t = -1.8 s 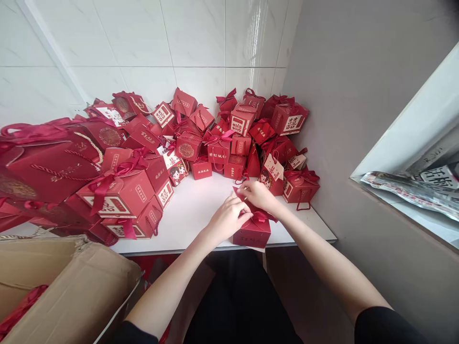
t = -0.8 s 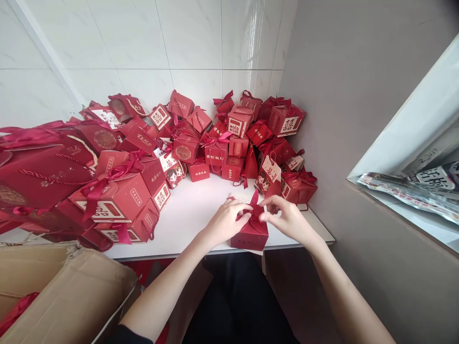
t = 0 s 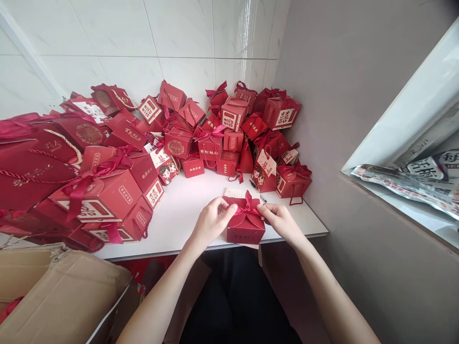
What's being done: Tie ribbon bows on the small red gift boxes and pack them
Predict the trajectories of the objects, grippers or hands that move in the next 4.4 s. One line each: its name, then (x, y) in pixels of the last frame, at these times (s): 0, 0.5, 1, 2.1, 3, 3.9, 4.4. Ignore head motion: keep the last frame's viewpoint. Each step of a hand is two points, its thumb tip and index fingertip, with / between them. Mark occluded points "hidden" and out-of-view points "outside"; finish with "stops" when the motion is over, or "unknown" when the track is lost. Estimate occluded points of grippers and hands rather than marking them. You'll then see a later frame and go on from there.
left hand: (235, 205)/(229, 210) (233, 208)/(225, 218) (234, 209)/(223, 217) (243, 208)/(246, 212) (244, 211)/(246, 214) (245, 208)/(249, 209) (237, 206)/(232, 207)
right hand: (256, 203)/(268, 219) (261, 203)/(269, 219) (258, 194)/(268, 206) (237, 191)/(239, 194) (233, 188)/(235, 193) (255, 190)/(255, 188) (252, 203)/(264, 214)

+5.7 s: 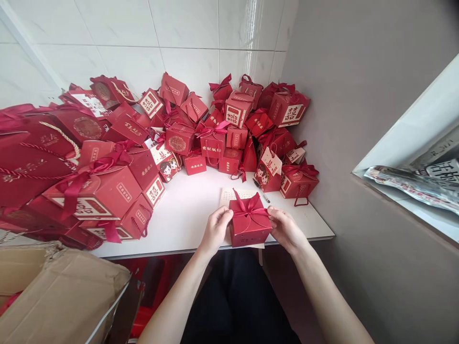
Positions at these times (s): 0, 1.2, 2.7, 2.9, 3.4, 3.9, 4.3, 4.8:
small red gift box with ribbon bow: (250, 222) (250, 212) (253, 211) (252, 213) stops
left hand: (232, 210)/(226, 223) (219, 201)/(218, 198) (244, 194)/(240, 198) (245, 204)/(240, 206) (229, 206)/(233, 213) (257, 204)/(255, 208) (255, 206)/(252, 208) (255, 207)/(250, 209)
right hand: (266, 209)/(278, 220) (270, 219)/(281, 202) (246, 224)/(240, 219) (254, 226)/(246, 224) (260, 231)/(253, 232) (260, 232)/(253, 233) (256, 231)/(252, 233) (253, 236)/(249, 239)

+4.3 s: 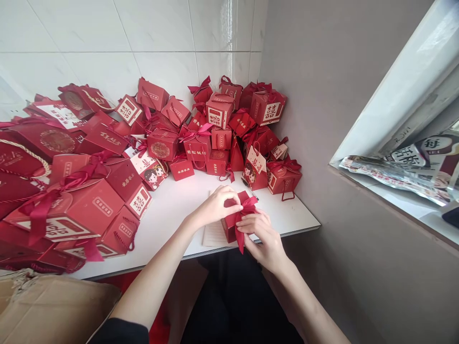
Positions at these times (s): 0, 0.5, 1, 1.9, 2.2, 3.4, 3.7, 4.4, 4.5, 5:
left hand: (242, 207)/(240, 209) (242, 207)/(238, 210) (243, 208)/(238, 210) (242, 209)/(239, 211) (242, 208)/(237, 210) (238, 205)/(236, 205) (229, 202)/(225, 204) (222, 202)/(222, 208) (221, 203)/(221, 211) (219, 206)/(222, 213)
right hand: (243, 231)/(239, 234) (240, 237)/(236, 240) (261, 212)/(262, 234) (270, 219)/(280, 236) (284, 206)/(280, 223) (232, 235)/(227, 235) (267, 189)/(263, 202) (246, 194)/(257, 206) (248, 194)/(258, 207) (251, 196)/(256, 205)

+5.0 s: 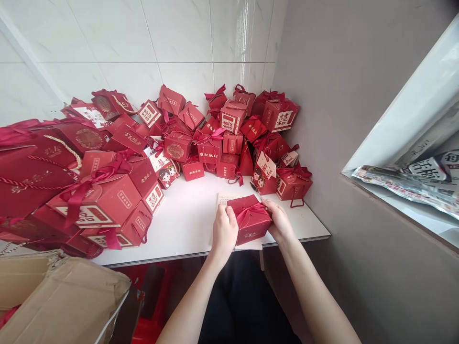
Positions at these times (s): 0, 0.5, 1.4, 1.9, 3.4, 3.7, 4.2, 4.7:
small red gift box with ribbon bow: (250, 219) (250, 220) (247, 219) (259, 224) (166, 284) (147, 312) (169, 257) (144, 312)
left hand: (229, 207)/(231, 214) (234, 201)/(227, 217) (231, 202)/(229, 212) (272, 283)/(287, 292) unknown

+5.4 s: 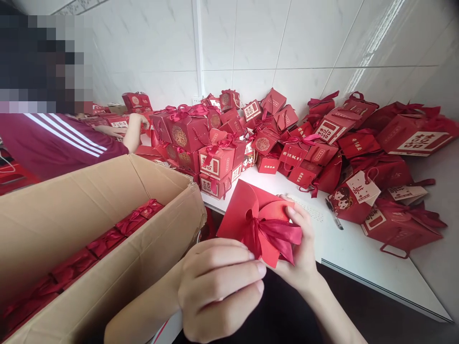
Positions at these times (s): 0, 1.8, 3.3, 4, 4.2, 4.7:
small red gift box with ribbon bow: (257, 226) (107, 261) hidden hidden hidden hidden
clear pen with black grip: (336, 218) (336, 218) (336, 218) (348, 199) (352, 192) (341, 183)
left hand: (249, 275)/(265, 290) (104, 265)/(83, 249) unknown

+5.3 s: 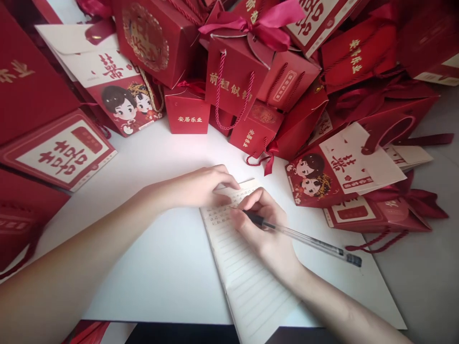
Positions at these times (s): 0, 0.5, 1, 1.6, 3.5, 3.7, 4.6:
clear pen with black grip: (301, 238) (273, 223) (273, 222) (312, 212) hidden hidden hidden
lined paper notebook: (247, 263) (253, 267) (253, 269) (255, 264) (248, 243) stops
small red gift box with gold emblem and bow: hidden hidden hidden hidden (162, 80) (220, 151) (245, 159)
left hand: (229, 199)/(239, 192) (217, 221)/(238, 199) (216, 219)/(240, 197) (217, 222)/(241, 193) (172, 112)/(190, 119) (167, 108)/(197, 120) (229, 164)/(222, 147)
right hand: (235, 208)/(249, 212) (222, 217)/(239, 231) (223, 219)/(240, 232) (257, 191)/(273, 206) (144, 106)/(201, 68) (233, 187)/(266, 134) (281, 157)/(278, 162)

